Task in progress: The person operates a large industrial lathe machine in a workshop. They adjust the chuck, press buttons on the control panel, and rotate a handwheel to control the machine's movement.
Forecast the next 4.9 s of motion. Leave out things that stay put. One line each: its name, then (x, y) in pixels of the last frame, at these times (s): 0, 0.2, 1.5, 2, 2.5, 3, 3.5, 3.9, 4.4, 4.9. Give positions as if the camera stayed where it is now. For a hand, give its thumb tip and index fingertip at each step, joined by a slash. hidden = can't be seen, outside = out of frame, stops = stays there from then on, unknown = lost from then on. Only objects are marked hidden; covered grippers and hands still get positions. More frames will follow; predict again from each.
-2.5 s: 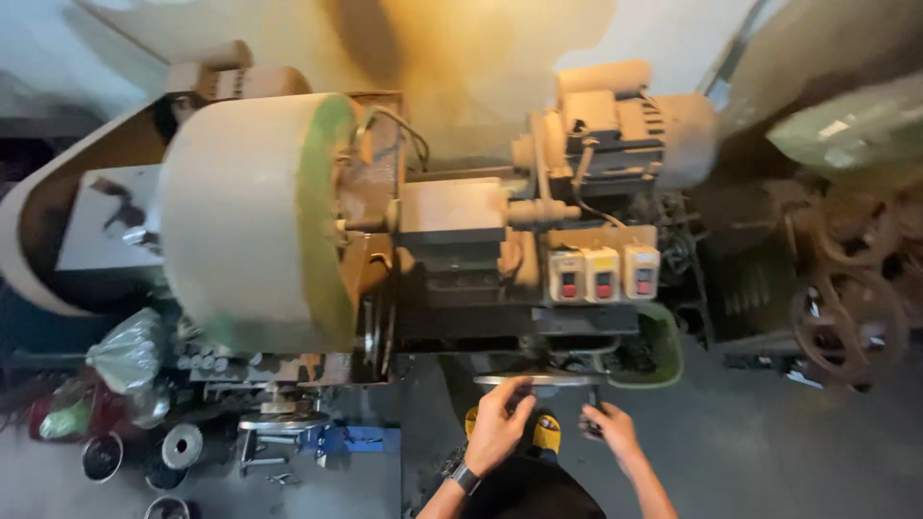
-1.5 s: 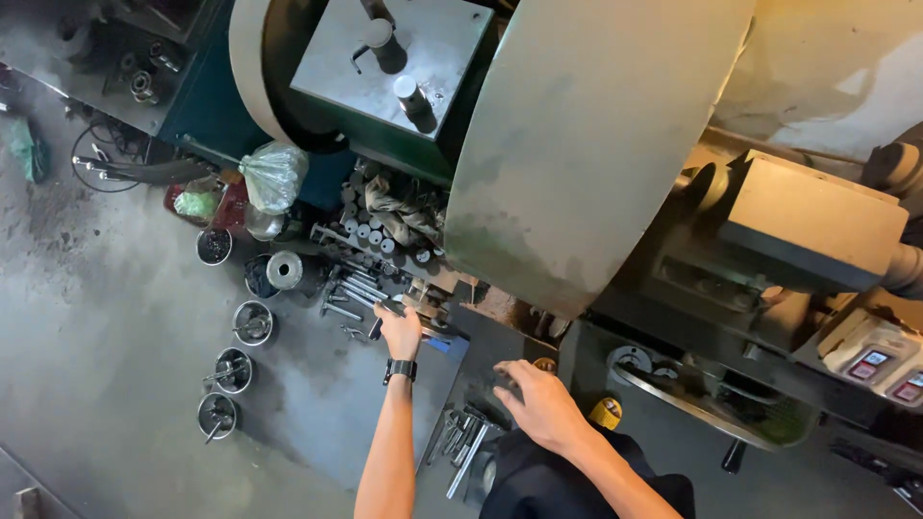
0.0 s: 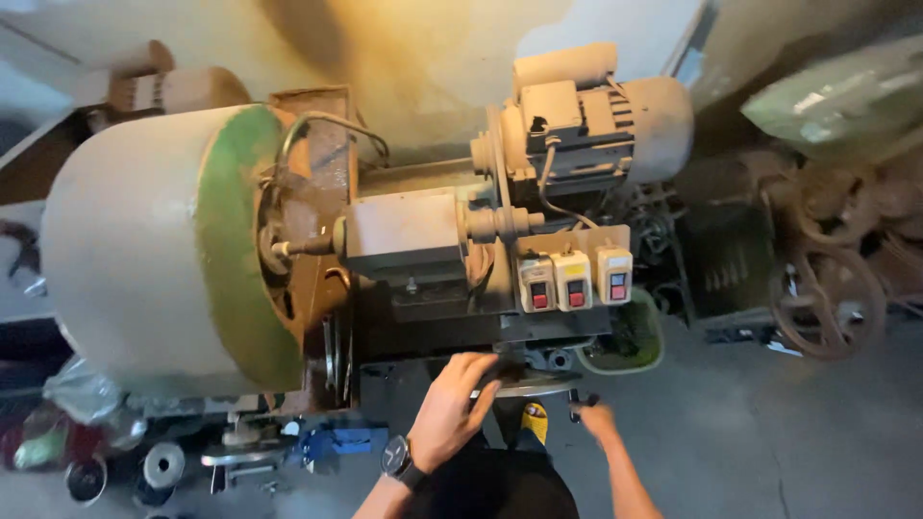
large metal handwheel with crank handle: (522, 385) (519, 389) (504, 380) (513, 382) (502, 385) (507, 380) (512, 381) (509, 379) (515, 381) (518, 379)
grinding spindle carriage with motor and switches: (405, 231) (400, 227) (396, 220) (391, 224) (388, 221) (396, 217) (386, 220) (398, 215) stops
left hand: (496, 385)/(492, 357) (481, 354)/(477, 327) (449, 296)/(429, 248) (451, 299)/(423, 247) (449, 294)/(425, 245) (450, 300)/(431, 244) (441, 298)/(423, 246) (452, 292)/(432, 242) stops
right hand: (571, 401)/(584, 393) (559, 396)/(561, 393) (556, 394)/(561, 404) (470, 407)/(473, 416) (515, 407)/(519, 421) (553, 397)/(567, 401) (448, 412)/(451, 425) (558, 400)/(565, 410) (515, 409)/(520, 415) (487, 408)/(492, 418)

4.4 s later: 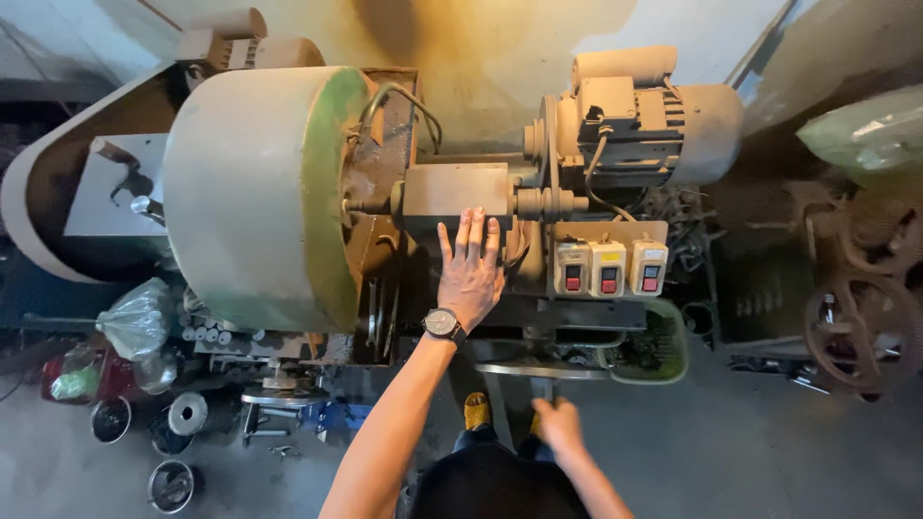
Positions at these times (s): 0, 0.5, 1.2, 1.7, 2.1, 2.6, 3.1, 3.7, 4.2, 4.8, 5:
grinding spindle carriage with motor and switches: (456, 193) (456, 191) (458, 192) (459, 194) (459, 193) (452, 194) (457, 195) (458, 195) (453, 194) (467, 202) (472, 210)
right hand: (537, 400)/(540, 408) (511, 394)/(514, 405) (558, 398)/(568, 407) (489, 401)/(488, 409) (585, 396)/(590, 410) (506, 399)/(510, 405) (533, 402)/(538, 414) (574, 405)/(580, 418) (474, 398)/(480, 411) (584, 398)/(599, 410) (527, 402)/(550, 397)

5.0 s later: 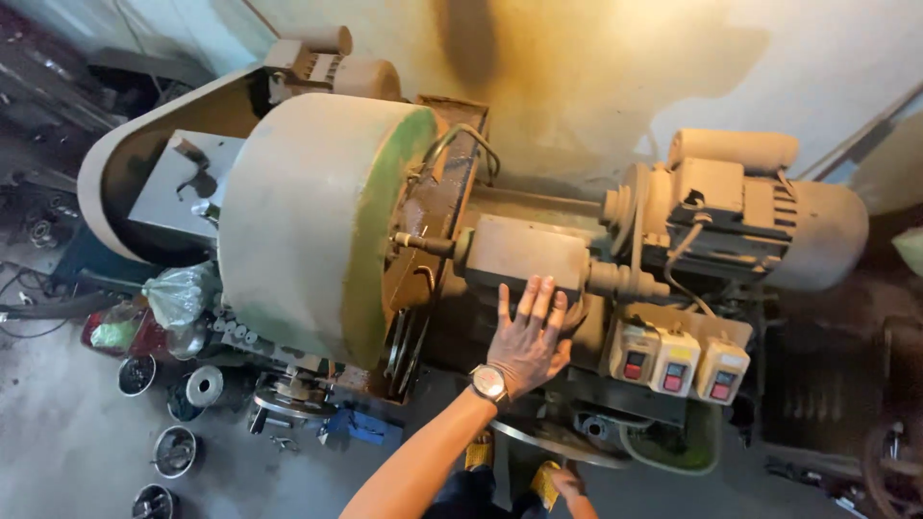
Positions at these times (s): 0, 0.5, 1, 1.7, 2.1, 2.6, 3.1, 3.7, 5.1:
large metal handwheel with crank handle: (555, 441) (569, 432) (569, 432) (569, 432) (569, 432) (554, 441) (548, 441) (544, 431) (526, 429)
curved grey-green chuck guard: (317, 228) (317, 228) (317, 228) (317, 228) (317, 228) (317, 228) (317, 228) (317, 228) (348, 235)
grinding spindle carriage with motor and switches: (526, 258) (525, 261) (543, 261) (543, 261) (543, 261) (533, 254) (560, 265) (584, 278) (577, 280)
left hand: (565, 340)/(558, 290) (565, 343)/(562, 290) (621, 414)/(645, 366) (633, 415)/(633, 353) (538, 334)/(520, 281) (546, 351)/(542, 285) (570, 352)/(568, 294) (596, 351)/(596, 293) (309, 347)/(273, 327)
right hand: (537, 454)/(562, 454) (564, 478)/(571, 486) (658, 415)/(686, 385) (643, 403)/(676, 364) (583, 472)/(608, 476) (489, 440)/(497, 423) (603, 486)/(596, 498) (513, 479)/(512, 486) (409, 430)/(404, 421)

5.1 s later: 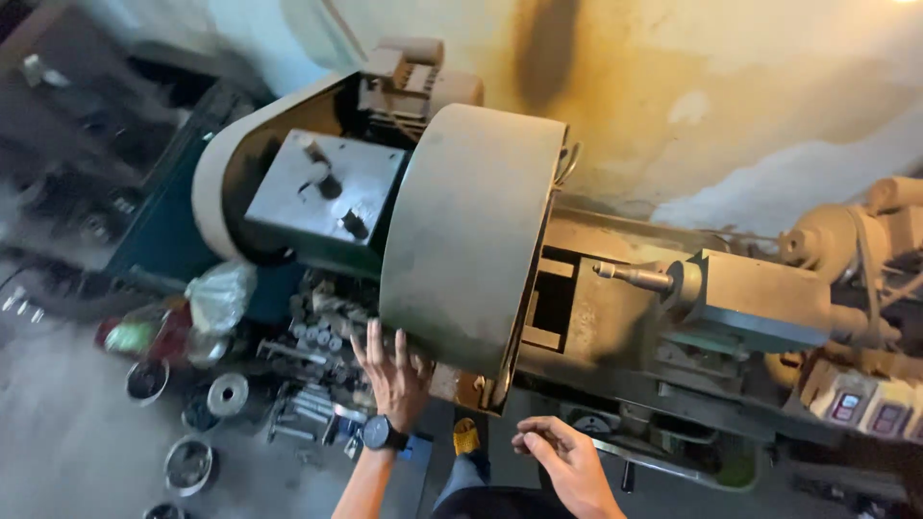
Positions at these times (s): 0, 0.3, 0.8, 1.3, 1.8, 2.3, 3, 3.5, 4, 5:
curved grey-green chuck guard: (464, 238) (443, 213) (474, 126) (502, 44) (503, 94) stops
cylindrical metal plug gauge: (353, 223) (353, 223) (353, 223) (338, 218) (324, 212) (448, 338) (500, 285) (485, 257) (486, 256) (481, 265)
round metal chuck: (436, 244) (436, 244) (436, 244) (436, 244) (436, 244) (436, 244) (413, 241) (409, 249) (414, 247) (416, 252)
left hand: (422, 354)/(400, 332) (412, 348)/(368, 291) unknown
right hand: (534, 440)/(524, 431) (526, 418)/(516, 410) (513, 351)/(505, 346) (546, 372)/(538, 362) (478, 371)/(477, 360) (448, 363)/(462, 338) (497, 297)/(499, 282) (484, 264)/(492, 253) (483, 263)/(492, 250) (496, 211)/(463, 221)

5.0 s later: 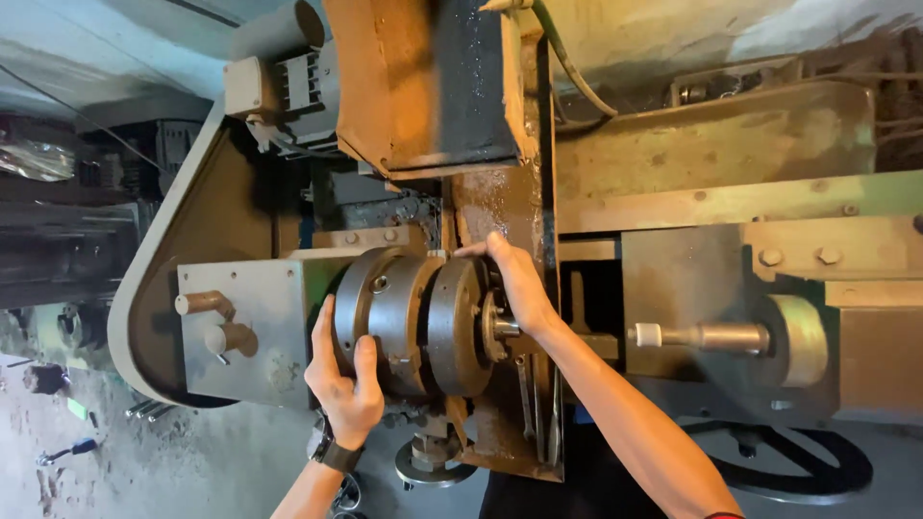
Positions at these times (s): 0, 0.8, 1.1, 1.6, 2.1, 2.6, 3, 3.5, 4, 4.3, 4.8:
cylindrical metal plug gauge: (505, 327) (475, 360) (452, 429) (452, 429) (452, 429) (452, 429) (558, 303) (573, 292) (576, 283) (579, 282) (582, 289)
round metal chuck: (418, 323) (412, 325) (404, 329) (403, 346) (400, 358) (377, 408) (418, 295) stops
bent metal rod wrench: (551, 407) (551, 407) (551, 407) (536, 416) (552, 399) (538, 492) (458, 484) (467, 430) (476, 417) (474, 415) (486, 429)
left hand: (363, 336)/(328, 298) (351, 334)/(313, 303) (354, 334)/(313, 306) (366, 341)/(319, 309) (368, 350)/(319, 316) (374, 399)/(325, 370) (534, 294)/(530, 269) (530, 284)/(531, 266) (539, 270)/(539, 264) (542, 272)/(541, 262) (551, 279)/(545, 275)
right hand: (495, 239)/(459, 259) (527, 278)/(525, 270) (577, 385)/(582, 370) (542, 476)/(583, 447) (579, 425)/(592, 428) (581, 504)/(566, 495) (495, 472)/(462, 440) (479, 426)/(466, 404) (488, 417)/(474, 403) (479, 419)/(468, 405) (501, 448)/(478, 444)

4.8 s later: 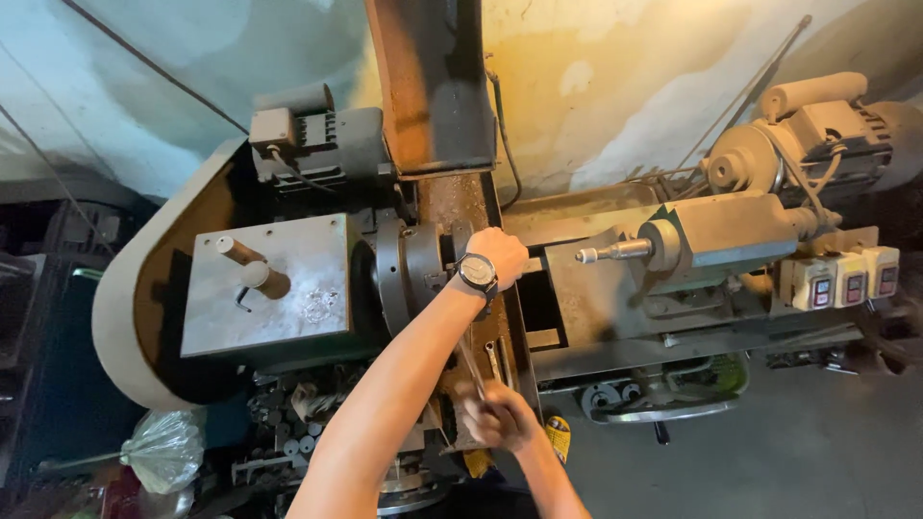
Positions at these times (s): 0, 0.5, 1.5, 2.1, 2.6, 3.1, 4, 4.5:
large metal handwheel with crank handle: (662, 409) (662, 409) (662, 409) (662, 409) (662, 409) (662, 409) (656, 405) (667, 391)
curved grey-green chuck guard: (433, 84) (433, 84) (433, 84) (438, 20) (397, 10) (430, 272) (434, 264) (434, 264)
grinding spindle carriage with motor and switches: (728, 231) (728, 231) (728, 231) (728, 231) (728, 231) (728, 231) (690, 238) (717, 221)
cylindrical metal plug gauge: (532, 265) (534, 256) (300, 321) (349, 292) stops
bent metal rod wrench: (476, 375) (516, 371) (508, 343) stops
left hand: (511, 263)/(505, 264) (544, 251)/(522, 238) (316, 310)/(281, 302) outside (428, 55)/outside (481, 400)/(422, 392) (666, 448)/(656, 415) (657, 405)/(647, 388)
right hand: (487, 396)/(466, 400) (527, 404)/(529, 382) (527, 405)/(517, 394) unknown

